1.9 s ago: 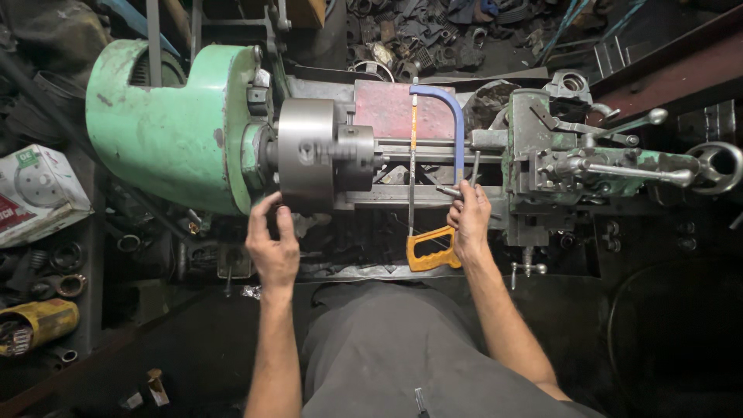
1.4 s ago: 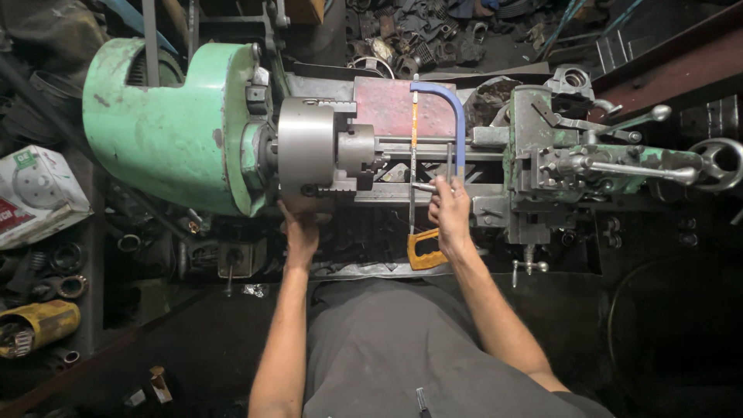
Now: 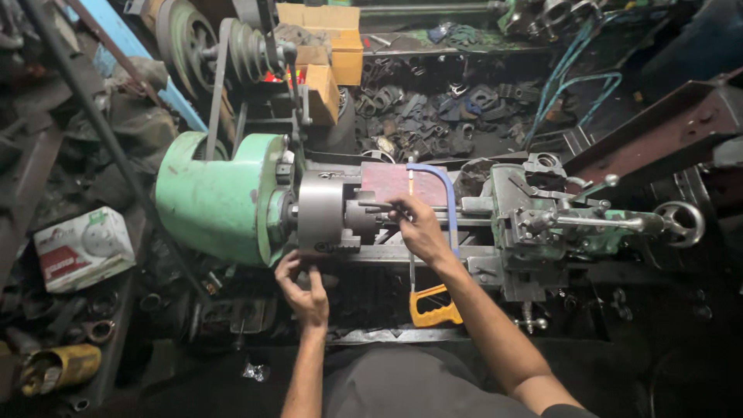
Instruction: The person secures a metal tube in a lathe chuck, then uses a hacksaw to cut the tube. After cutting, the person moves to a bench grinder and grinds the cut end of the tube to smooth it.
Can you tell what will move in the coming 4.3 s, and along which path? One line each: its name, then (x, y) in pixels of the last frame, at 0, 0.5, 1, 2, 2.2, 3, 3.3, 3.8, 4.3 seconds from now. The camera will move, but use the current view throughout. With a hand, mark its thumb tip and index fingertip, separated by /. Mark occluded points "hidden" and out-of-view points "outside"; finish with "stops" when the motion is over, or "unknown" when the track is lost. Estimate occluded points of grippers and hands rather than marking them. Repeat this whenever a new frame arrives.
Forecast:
T-shaped steel chuck key: (385, 208) (383, 159) (342, 198) (358, 244) (361, 247) (373, 268) (346, 320) (341, 329) (341, 329)
left hand: (314, 268)/(297, 261) (325, 161)/(309, 160) (314, 202)/(303, 196) (339, 258)/(359, 243) (342, 261)/(361, 247) (382, 279)/(368, 274) (359, 321)/(351, 312) (361, 375)/(357, 358) (350, 349)/(359, 341)
right hand: (394, 213)/(389, 204) (394, 164)/(386, 162) (378, 196)/(356, 185) (392, 246)/(389, 232) (506, 155)/(499, 121) (440, 266)/(444, 262) (461, 322)/(473, 324) (458, 279)/(453, 294) (506, 349)/(497, 368)

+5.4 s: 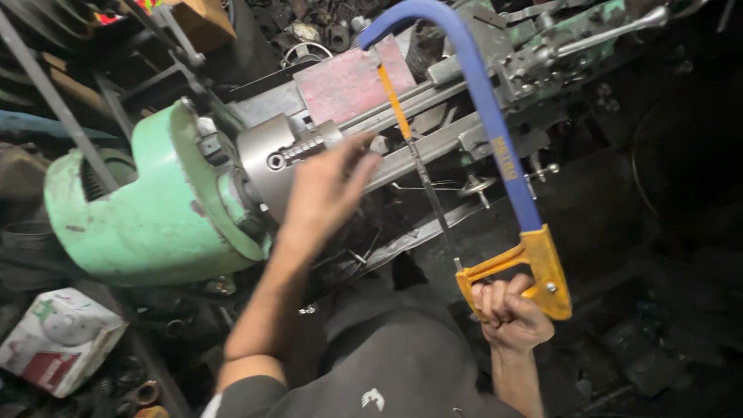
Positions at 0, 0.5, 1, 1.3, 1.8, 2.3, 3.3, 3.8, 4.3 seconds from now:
hacksaw with blue frame and yellow handle: (476, 163) (410, 153) (401, 152) (397, 152) (396, 154) (382, 170) (363, 176) stops
left hand: (376, 161)/(370, 133) (337, 64)/(332, 35) (330, 69)/(325, 51) (329, 72)/(322, 55) (331, 72)/(318, 55) (329, 104)/(319, 110) (342, 193)/(339, 151) (314, 124)/(298, 119) (322, 141)/(314, 129)
right hand: (515, 299)/(514, 307) (463, 270)/(466, 275) (447, 272)/(451, 282) (445, 271)/(450, 284) (442, 271)/(445, 279) (415, 267)/(425, 272) (405, 273)/(413, 276) (400, 274)/(407, 276) (401, 273)/(408, 272)

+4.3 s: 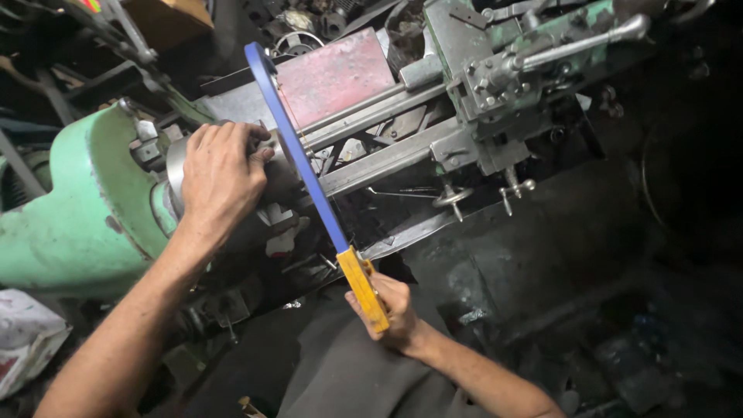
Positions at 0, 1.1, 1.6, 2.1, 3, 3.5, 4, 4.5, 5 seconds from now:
hacksaw with blue frame and yellow handle: (313, 189) (320, 192) (328, 211) (317, 153) (355, 239) (350, 223) (286, 101) (290, 123) (360, 254)
left hand: (266, 150)/(258, 137) (281, 98)/(259, 48) (292, 91)/(292, 80) (275, 45)/(280, 33) (294, 109)/(304, 98) (292, 91)/(305, 80) unknown
right hand: (349, 293)/(356, 292) (351, 296)/(354, 294) (363, 318)/(366, 310) (343, 269)/(357, 287) (378, 335)/(382, 335) (367, 317)/(377, 322) (326, 227)/(334, 233) (331, 241)/(342, 248) (374, 344)/(387, 339)

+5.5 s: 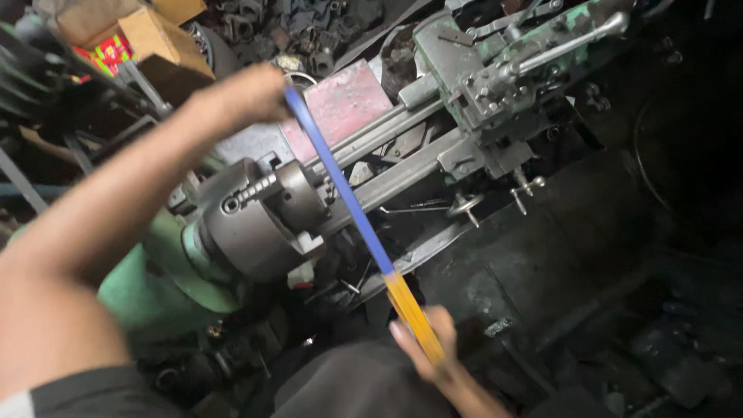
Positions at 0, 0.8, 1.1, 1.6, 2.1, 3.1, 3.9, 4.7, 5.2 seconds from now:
hacksaw with blue frame and yellow handle: (363, 226) (383, 274) (291, 142) (371, 252) (364, 240) (358, 218) (315, 136) (297, 142) (280, 141)
left hand: (291, 120)/(296, 109) (310, 157)/(317, 148) (257, 54)/(261, 40) (296, 140)/(305, 125) (296, 129)/(307, 118) (291, 116)/(301, 102) (258, 60)/(264, 44) (260, 46)/(260, 29) (255, 42)/(247, 36)
right hand: (397, 327)/(407, 337) (412, 368)/(429, 361) (345, 253)/(355, 258) (407, 340)/(413, 343) (400, 335)/(413, 344) (395, 313)/(406, 316) (351, 239)/(362, 248) (342, 247)/(352, 253) (339, 252)/(346, 250)

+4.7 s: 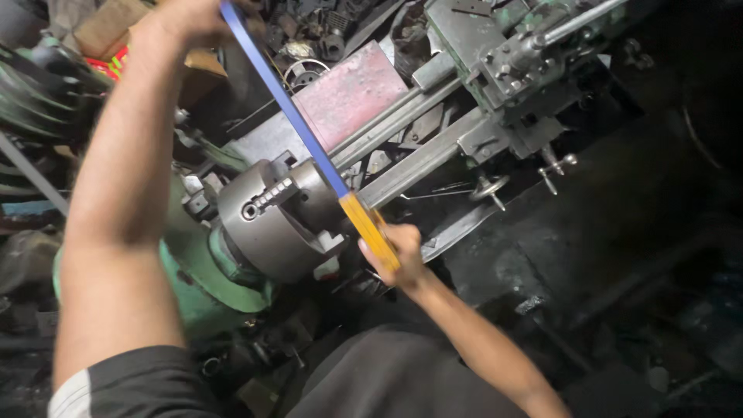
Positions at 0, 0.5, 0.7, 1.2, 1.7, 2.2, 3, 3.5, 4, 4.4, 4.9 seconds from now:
hacksaw with blue frame and yellow handle: (310, 139) (293, 140) (327, 179) (305, 139) (398, 218) (416, 256) (408, 278) (359, 224) (302, 134) (341, 199) (404, 280)
left hand: (266, 42)/(264, 23) (260, 38)/(252, 32) (273, 83)/(277, 69) (261, 63)/(262, 43) (316, 123)/(312, 111) (327, 146)/(337, 132) (324, 152)/(327, 143) (297, 113)/(300, 101) (264, 53)/(258, 37) (282, 96)/(275, 83) (321, 157)/(322, 145)
right hand: (363, 242)/(373, 247) (360, 247)/(368, 245) (382, 272)/(387, 278) (363, 242)/(374, 247) (442, 310)/(442, 300) (448, 345)/(458, 343) (447, 361)/(454, 360) (411, 319)/(419, 321) (366, 250)/(378, 253) (389, 283)/(401, 285) (451, 365)/(451, 350)

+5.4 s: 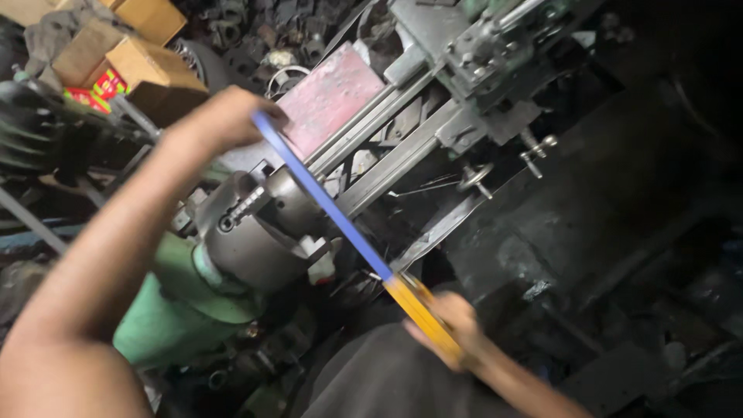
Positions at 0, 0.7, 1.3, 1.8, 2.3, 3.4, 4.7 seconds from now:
hacksaw with blue frame and yellow handle: (356, 238) (388, 270) (379, 271) (332, 211) (279, 149) (303, 174) (267, 142)
left hand: (279, 132)/(283, 118) (303, 161)/(304, 148) (296, 153)/(303, 139) (257, 117)/(261, 100) (217, 63)/(213, 49) (250, 91)/(245, 79) (216, 48)/(209, 27)
right hand: (409, 327)/(418, 315) (444, 363)/(448, 346) (429, 350)/(440, 347) (391, 301)/(394, 290) (355, 254)/(363, 254) (372, 269)/(380, 263) (349, 244)/(360, 249)

